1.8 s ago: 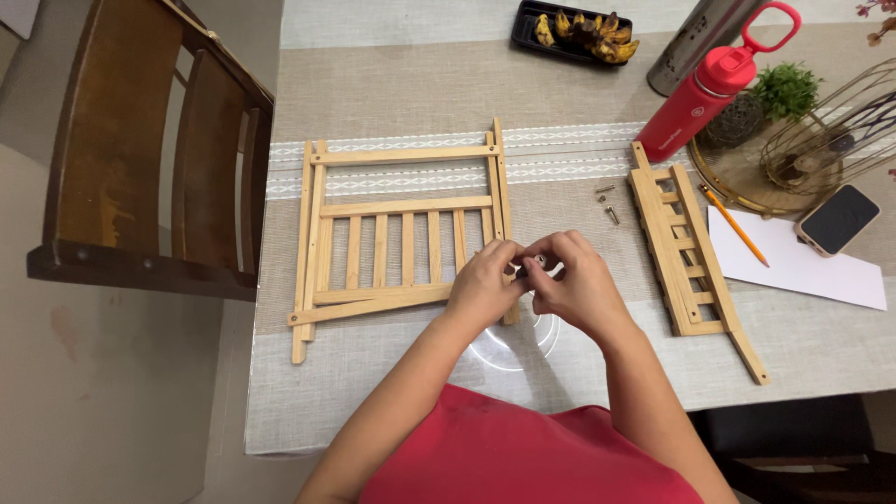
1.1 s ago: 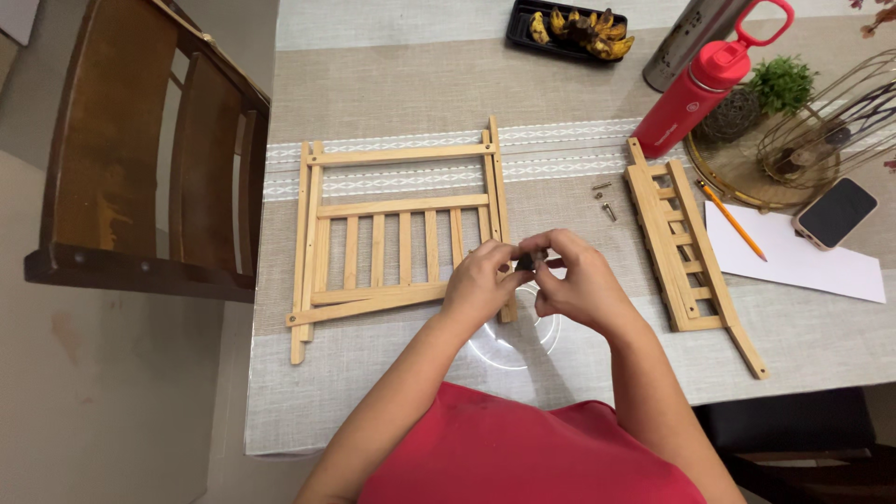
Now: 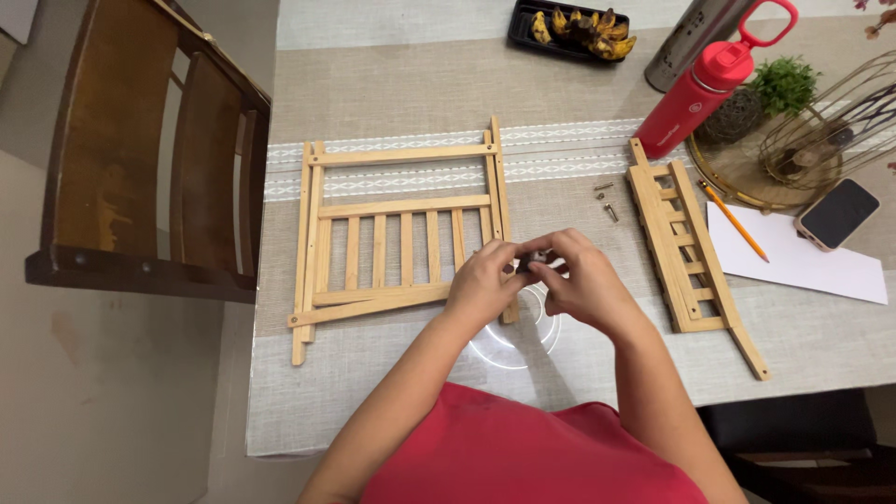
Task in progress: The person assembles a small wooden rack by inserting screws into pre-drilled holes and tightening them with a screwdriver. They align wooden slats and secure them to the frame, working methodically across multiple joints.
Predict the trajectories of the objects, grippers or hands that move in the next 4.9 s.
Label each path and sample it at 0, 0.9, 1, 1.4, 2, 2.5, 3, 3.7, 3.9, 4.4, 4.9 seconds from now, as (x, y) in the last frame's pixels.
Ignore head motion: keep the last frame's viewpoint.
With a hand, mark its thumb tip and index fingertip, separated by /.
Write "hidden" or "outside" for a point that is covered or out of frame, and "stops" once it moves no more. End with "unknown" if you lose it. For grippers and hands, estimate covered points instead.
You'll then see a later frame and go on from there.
left hand: (530, 275)/(522, 254) (532, 276)/(519, 260) (533, 276)/(522, 258) (532, 278)/(520, 259) (497, 295)/(494, 274) (497, 296)/(494, 272) (527, 278)/(515, 257) (532, 279)/(527, 253) stops
right hand: (531, 269)/(526, 253) (524, 261)/(528, 237) (527, 263)/(531, 245) (525, 257)/(532, 236) (532, 260)/(531, 242) (523, 260)/(530, 253) (521, 269)/(513, 243) (531, 262)/(524, 247) (521, 264)/(517, 234) (520, 259)/(525, 233) (523, 256)/(528, 240)

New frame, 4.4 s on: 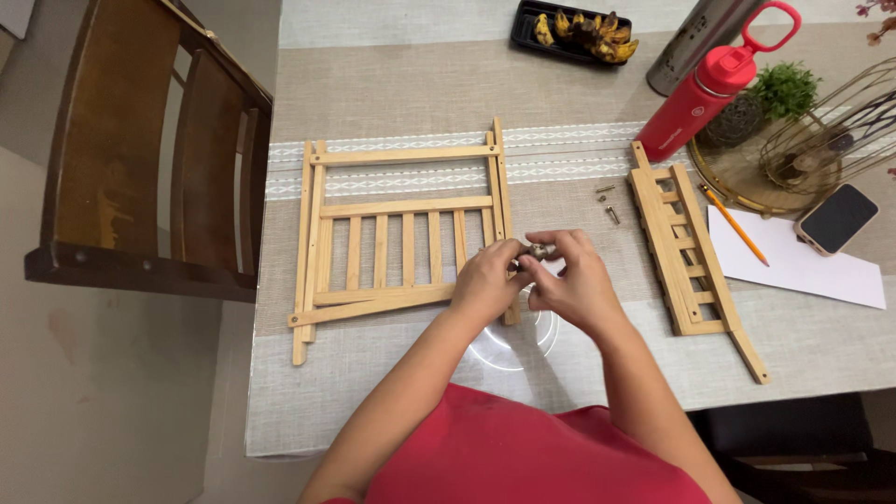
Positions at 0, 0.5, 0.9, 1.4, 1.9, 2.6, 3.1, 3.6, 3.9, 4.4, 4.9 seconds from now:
left hand: (532, 273)/(522, 256) (531, 276)/(525, 256) (536, 272)/(519, 256) (536, 277)/(523, 257) (537, 275)/(531, 252) (537, 276)/(529, 255) (514, 295)/(494, 252) (513, 295)/(493, 257) (513, 295)/(493, 257) (521, 298)/(515, 253) (540, 281)/(529, 257)
right hand: (524, 258)/(529, 233) (526, 256)/(531, 240) (533, 250)/(540, 229) (532, 259)/(538, 240) (534, 257)/(539, 236) (531, 257)/(535, 237) (527, 254)/(532, 236) (539, 259)/(540, 242) (531, 254)/(543, 245) (542, 266)/(530, 243) (536, 258)/(539, 247)

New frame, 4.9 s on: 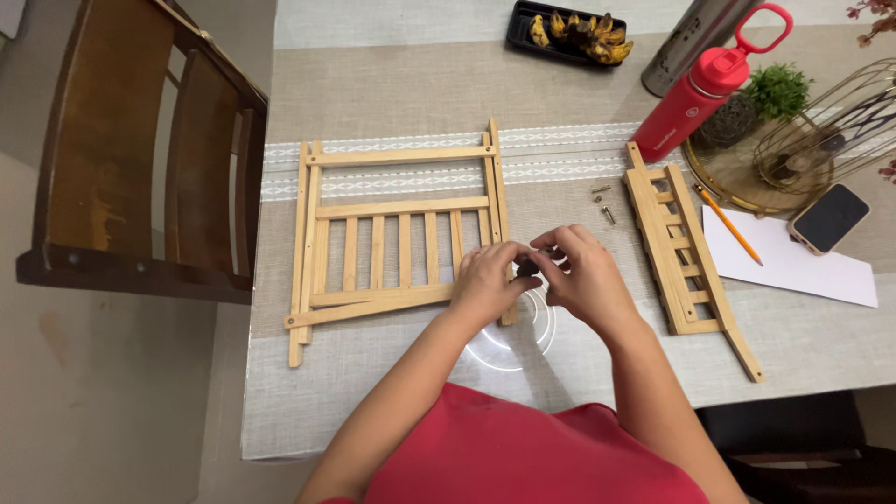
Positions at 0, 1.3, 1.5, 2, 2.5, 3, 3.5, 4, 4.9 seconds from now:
left hand: (538, 282)/(527, 258) (532, 273)/(519, 257) (534, 275)/(518, 259) (532, 286)/(519, 253) (513, 301)/(506, 269) (513, 300)/(506, 269) (522, 295)/(517, 255) (529, 280)/(522, 256) (528, 276)/(523, 254)
right hand: (534, 259)/(537, 249) (527, 250)/(532, 229) (535, 257)/(536, 245) (539, 259)/(534, 246) stops

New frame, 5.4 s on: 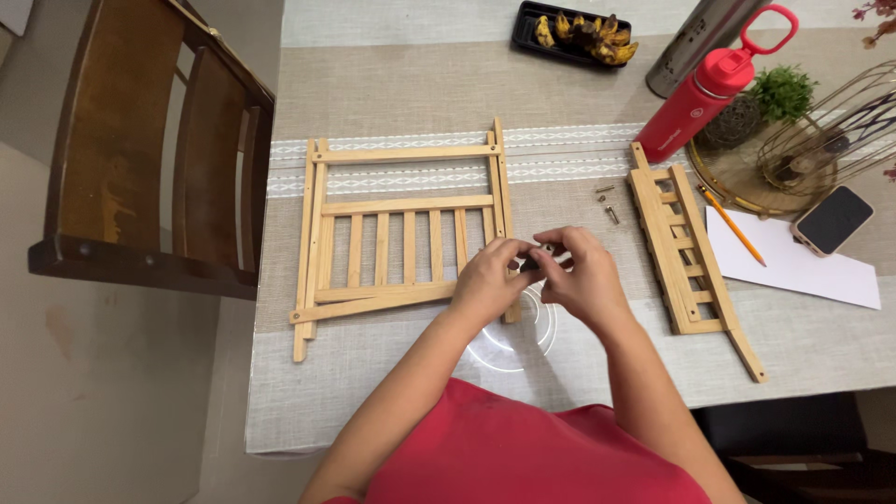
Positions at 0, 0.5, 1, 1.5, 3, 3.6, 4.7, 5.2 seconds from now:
right hand: (535, 257)/(539, 241) (542, 261)/(539, 241) (543, 260)/(536, 249) (549, 260)/(541, 241) (536, 251)/(541, 230) (540, 259)/(538, 242) (539, 254)/(537, 244) (542, 239)/(536, 224)

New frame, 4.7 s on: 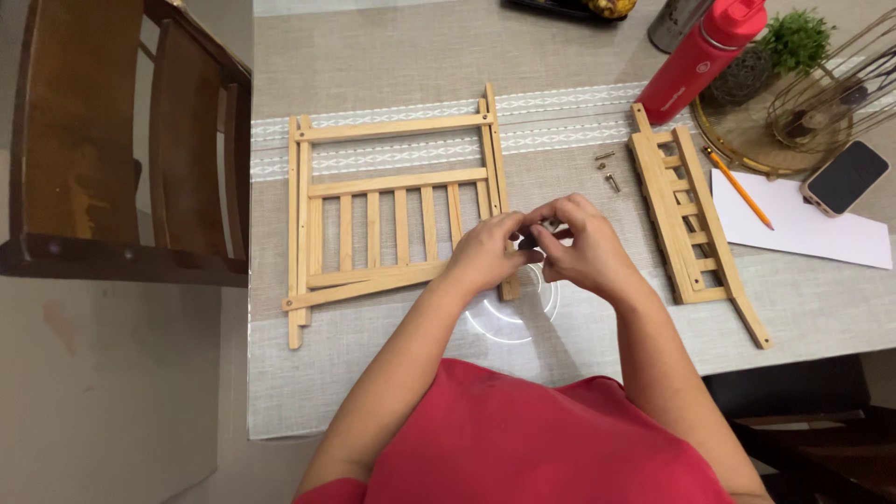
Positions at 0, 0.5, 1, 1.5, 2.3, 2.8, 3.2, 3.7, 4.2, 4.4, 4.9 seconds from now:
left hand: (538, 258)/(529, 228) (531, 248)/(532, 231) (533, 250)/(526, 231) (530, 249)/(522, 226) (532, 251)/(529, 221) (509, 262)/(503, 245) stops
right hand: (532, 230)/(531, 220) (536, 214)/(530, 199) (526, 233)/(522, 204) (532, 230)/(527, 208) (543, 232)/(529, 220) (538, 224)/(532, 207) (525, 227)/(527, 189) (530, 208)/(530, 199) (514, 214)/(515, 205) (519, 217)/(518, 204) (512, 257)/(513, 246)

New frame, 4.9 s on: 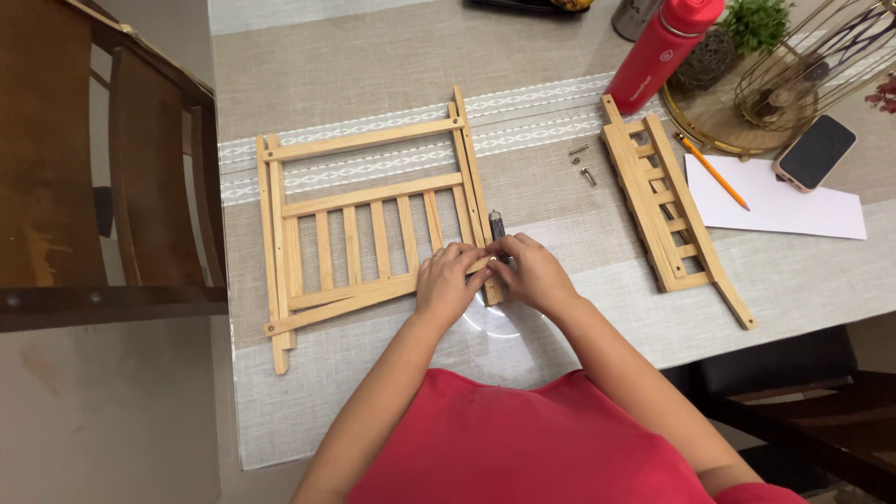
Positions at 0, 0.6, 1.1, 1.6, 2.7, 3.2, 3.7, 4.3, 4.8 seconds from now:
black-handled screwdriver: (498, 231) (498, 231) (498, 231) (498, 231) (498, 231) (503, 244) (495, 241) (564, 235) (465, 256)
large slatted wooden rack frame: (374, 221) (374, 221) (374, 221) (374, 221) (374, 221) (374, 221) (383, 226) (438, 205) (471, 194)
left hand: (489, 273)/(483, 255) (491, 273)/(484, 254) (491, 274)/(483, 255) (491, 274)/(483, 255) (492, 273)/(486, 253) (404, 256)/(397, 241) (289, 293)/(267, 283) (366, 286)/(340, 275) (406, 272)/(379, 256)
right hand: (493, 266)/(493, 254) (494, 261)/(494, 255) (494, 263)/(497, 257) (494, 262)/(494, 255) (576, 185)/(578, 181) (506, 246)/(499, 222) (498, 259)/(496, 213) (562, 236)/(569, 198) (475, 242)/(484, 200)

